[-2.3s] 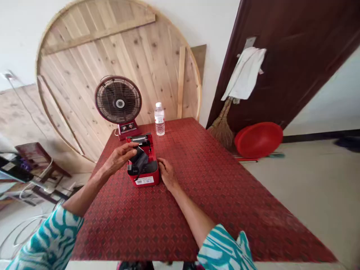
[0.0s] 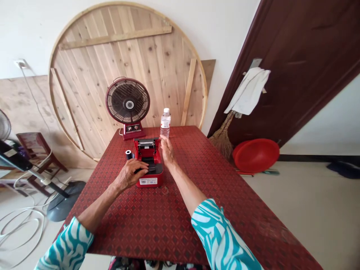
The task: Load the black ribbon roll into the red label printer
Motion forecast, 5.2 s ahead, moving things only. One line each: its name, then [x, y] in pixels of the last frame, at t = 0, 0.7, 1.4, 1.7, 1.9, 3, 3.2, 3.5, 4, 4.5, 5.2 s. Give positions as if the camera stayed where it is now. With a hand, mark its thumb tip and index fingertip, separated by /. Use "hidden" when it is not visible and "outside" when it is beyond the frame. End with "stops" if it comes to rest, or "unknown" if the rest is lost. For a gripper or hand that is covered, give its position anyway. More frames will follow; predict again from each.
black ribbon roll with white core: [147, 160] [147, 160] [147, 160] [147, 160] [147, 160] [147, 160] [147, 160] [149, 161] [149, 159] [124, 153] [125, 164]
left hand: [147, 172]/[149, 169] [144, 178]/[149, 175] [145, 182]/[143, 162] [137, 171]/[134, 155] [129, 165]/[131, 162] [136, 168]/[135, 165] [135, 161]/[135, 160] [147, 161]/[149, 159] [145, 162]/[151, 160] [126, 158]/[125, 148] [123, 158]/[123, 153]
right hand: [162, 139]/[159, 135] [162, 141]/[157, 136] [163, 165]/[157, 157] [162, 167]/[156, 159] [165, 164]/[161, 155] [166, 163]/[163, 157] [167, 163]/[165, 157] [167, 163]/[164, 157] stops

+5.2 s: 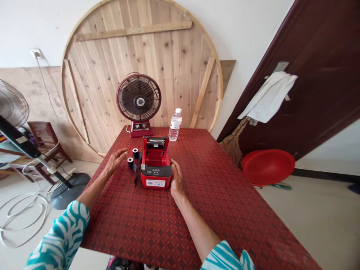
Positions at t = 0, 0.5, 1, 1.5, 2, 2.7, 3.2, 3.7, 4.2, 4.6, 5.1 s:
black ribbon roll with white core: [136, 154] [137, 149] [158, 157] [157, 158] [156, 163] stops
left hand: [130, 156]/[130, 150] [137, 151]/[137, 149] [157, 161]/[160, 156] [159, 162]/[162, 161] [156, 177]/[157, 169] [155, 182]/[161, 177] [154, 185]/[160, 179] [153, 184]/[160, 179] [139, 172]/[141, 165] [139, 170]/[141, 163] [154, 187]/[159, 178]
right hand: [174, 165]/[171, 161] [173, 165]/[170, 160] [172, 165]/[169, 160] [173, 165]/[169, 160] [172, 165]/[169, 160] [175, 161]/[171, 156] [176, 144]/[168, 140] [172, 167]/[165, 160] [175, 167]/[169, 159] [179, 166]/[173, 160] [176, 167]/[171, 160]

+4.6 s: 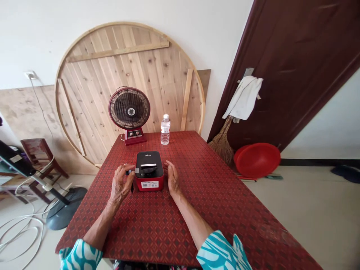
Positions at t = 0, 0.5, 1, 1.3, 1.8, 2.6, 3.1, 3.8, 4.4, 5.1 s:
black ribbon roll with white core: [150, 166] [150, 166] [150, 166] [150, 166] [150, 166] [150, 166] [149, 164] [144, 153] [132, 161] [132, 159]
left hand: [134, 173]/[135, 167] [148, 187]/[152, 179] [133, 165]/[132, 169] [139, 169]/[134, 175] [138, 170]/[133, 175] [137, 168]/[135, 171] [148, 167]/[150, 167] [141, 157]/[147, 148] [132, 162]/[131, 157] [129, 171]/[126, 167]

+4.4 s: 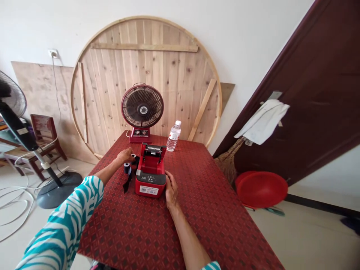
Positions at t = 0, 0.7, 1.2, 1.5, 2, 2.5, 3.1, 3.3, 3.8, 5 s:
black ribbon roll with white core: [128, 168] [128, 167] [156, 166] [156, 166] [155, 170] stops
left hand: [134, 160]/[133, 155] [129, 168]/[127, 163] [152, 168]/[158, 164] [151, 167]/[156, 166] [154, 167]/[156, 169] [150, 181]/[153, 177] [149, 184]/[151, 183] [147, 186]/[152, 182] [147, 184]/[151, 183] [141, 179]/[141, 164]
right hand: [166, 176]/[164, 171] [166, 175]/[164, 171] [166, 175]/[163, 170] [166, 175]/[163, 170] [167, 175]/[164, 170] [166, 175]/[163, 170] [166, 176]/[164, 171] [172, 163]/[170, 158] [170, 167]/[162, 163] [164, 179]/[159, 168]

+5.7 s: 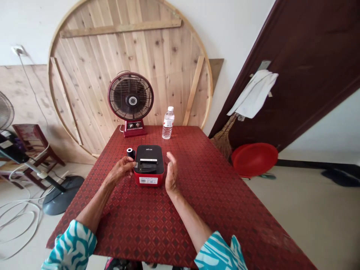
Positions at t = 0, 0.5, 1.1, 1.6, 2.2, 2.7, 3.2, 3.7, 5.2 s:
black ribbon roll with white core: [152, 162] [152, 162] [152, 162] [154, 159] [154, 158] [124, 156] [126, 161] stops
black ribbon roll with white core: [130, 153] [130, 153] [130, 153] [130, 153] [130, 153] [130, 153] [130, 153] [123, 143] [150, 161]
left hand: [137, 163]/[132, 161] [137, 164]/[131, 163] [137, 157]/[133, 158] [149, 153]/[152, 154] [151, 161]/[153, 161] [124, 157]/[124, 150] [125, 154]/[126, 149] [123, 144]/[127, 138] [145, 170]/[147, 165]

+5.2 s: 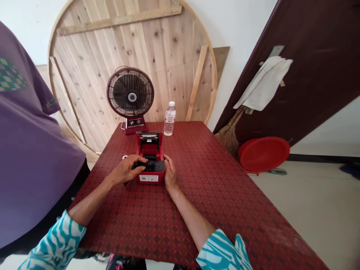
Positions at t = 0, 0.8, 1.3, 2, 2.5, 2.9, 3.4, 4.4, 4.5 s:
left hand: [144, 168]/[147, 163] [143, 173]/[149, 171] [141, 173]/[149, 172] [142, 178]/[147, 173] [140, 168]/[142, 158] [134, 161]/[140, 157] [116, 163]/[119, 156] [113, 162]/[117, 155] [113, 162]/[118, 155]
right hand: [166, 160]/[162, 155] [166, 161]/[163, 155] [166, 161]/[163, 156] [167, 145]/[162, 140] [164, 162]/[157, 155] [164, 162]/[158, 154] [174, 160]/[171, 153] [207, 146]/[209, 146] [202, 146]/[204, 144]

